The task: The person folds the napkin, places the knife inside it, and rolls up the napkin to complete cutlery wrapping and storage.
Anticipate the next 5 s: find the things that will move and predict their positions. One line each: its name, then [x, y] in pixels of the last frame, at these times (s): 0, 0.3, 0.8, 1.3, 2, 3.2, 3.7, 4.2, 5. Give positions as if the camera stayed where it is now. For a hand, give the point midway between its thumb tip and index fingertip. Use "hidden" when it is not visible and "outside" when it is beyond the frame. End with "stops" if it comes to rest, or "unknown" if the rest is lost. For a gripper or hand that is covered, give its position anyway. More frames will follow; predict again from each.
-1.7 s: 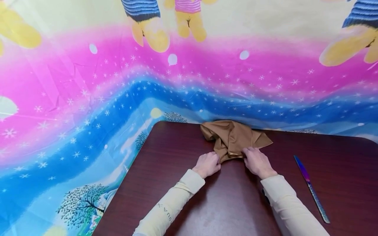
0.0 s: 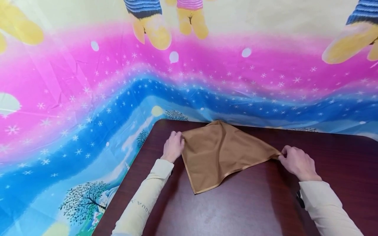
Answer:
brown cloth napkin: [223, 151] [223, 152] [224, 152] [222, 154] [219, 155] [229, 153] [229, 164] [228, 165] [225, 167]
left hand: [186, 139] [202, 162] [199, 170] [183, 163] [179, 144] [167, 137] [181, 152] [191, 153] [171, 148]
right hand: [285, 157] [285, 162] [288, 160] [287, 181] [260, 153] unknown

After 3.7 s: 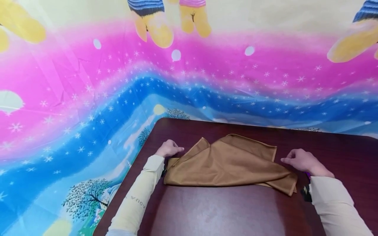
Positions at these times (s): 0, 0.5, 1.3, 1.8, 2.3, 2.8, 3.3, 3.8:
left hand: [183, 151] [193, 152] [173, 146] [191, 150] [187, 148] [189, 147] stops
right hand: [288, 161] [268, 162] [284, 163] [274, 162] [278, 165] unknown

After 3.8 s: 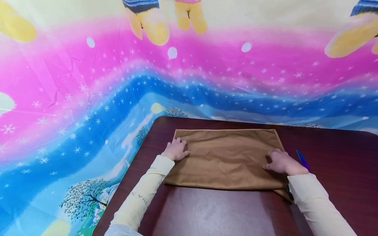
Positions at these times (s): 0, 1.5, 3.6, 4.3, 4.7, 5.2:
left hand: [190, 147] [171, 163] [170, 152] [170, 163] [168, 162] [167, 175]
right hand: [268, 163] [287, 166] [298, 170] [293, 171] [296, 167] [297, 172]

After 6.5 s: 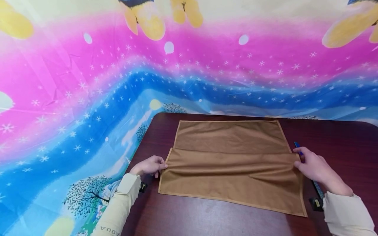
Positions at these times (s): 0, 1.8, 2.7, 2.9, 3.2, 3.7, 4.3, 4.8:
left hand: [167, 168] [164, 180] [190, 162] [191, 161] [192, 160] [191, 162] [186, 182] [189, 181]
right hand: [297, 156] [304, 182] [276, 173] [275, 172] [274, 172] [274, 173] [280, 188] [277, 185]

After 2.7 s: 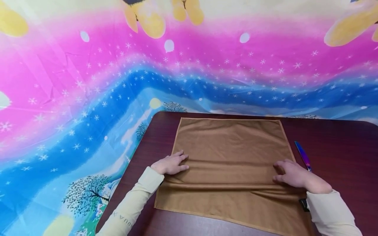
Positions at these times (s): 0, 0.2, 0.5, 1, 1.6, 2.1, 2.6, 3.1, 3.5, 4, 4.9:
left hand: [190, 161] [191, 160] [192, 159] [191, 161] [186, 182] [189, 181] [189, 183] [188, 188] [188, 188] [188, 190] [187, 194]
right hand: [277, 172] [276, 172] [275, 171] [275, 173] [280, 187] [277, 185] [280, 188] [283, 199] [283, 201] [282, 202] [279, 198]

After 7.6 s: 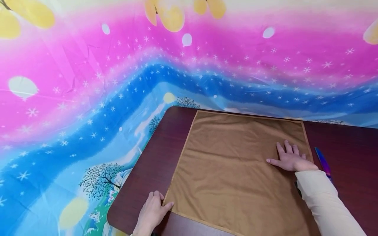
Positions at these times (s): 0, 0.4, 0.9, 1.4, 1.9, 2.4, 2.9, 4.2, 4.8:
left hand: [170, 203] [169, 206] [170, 206] [170, 203] [171, 207] [175, 200] [176, 197] [179, 194] [180, 191]

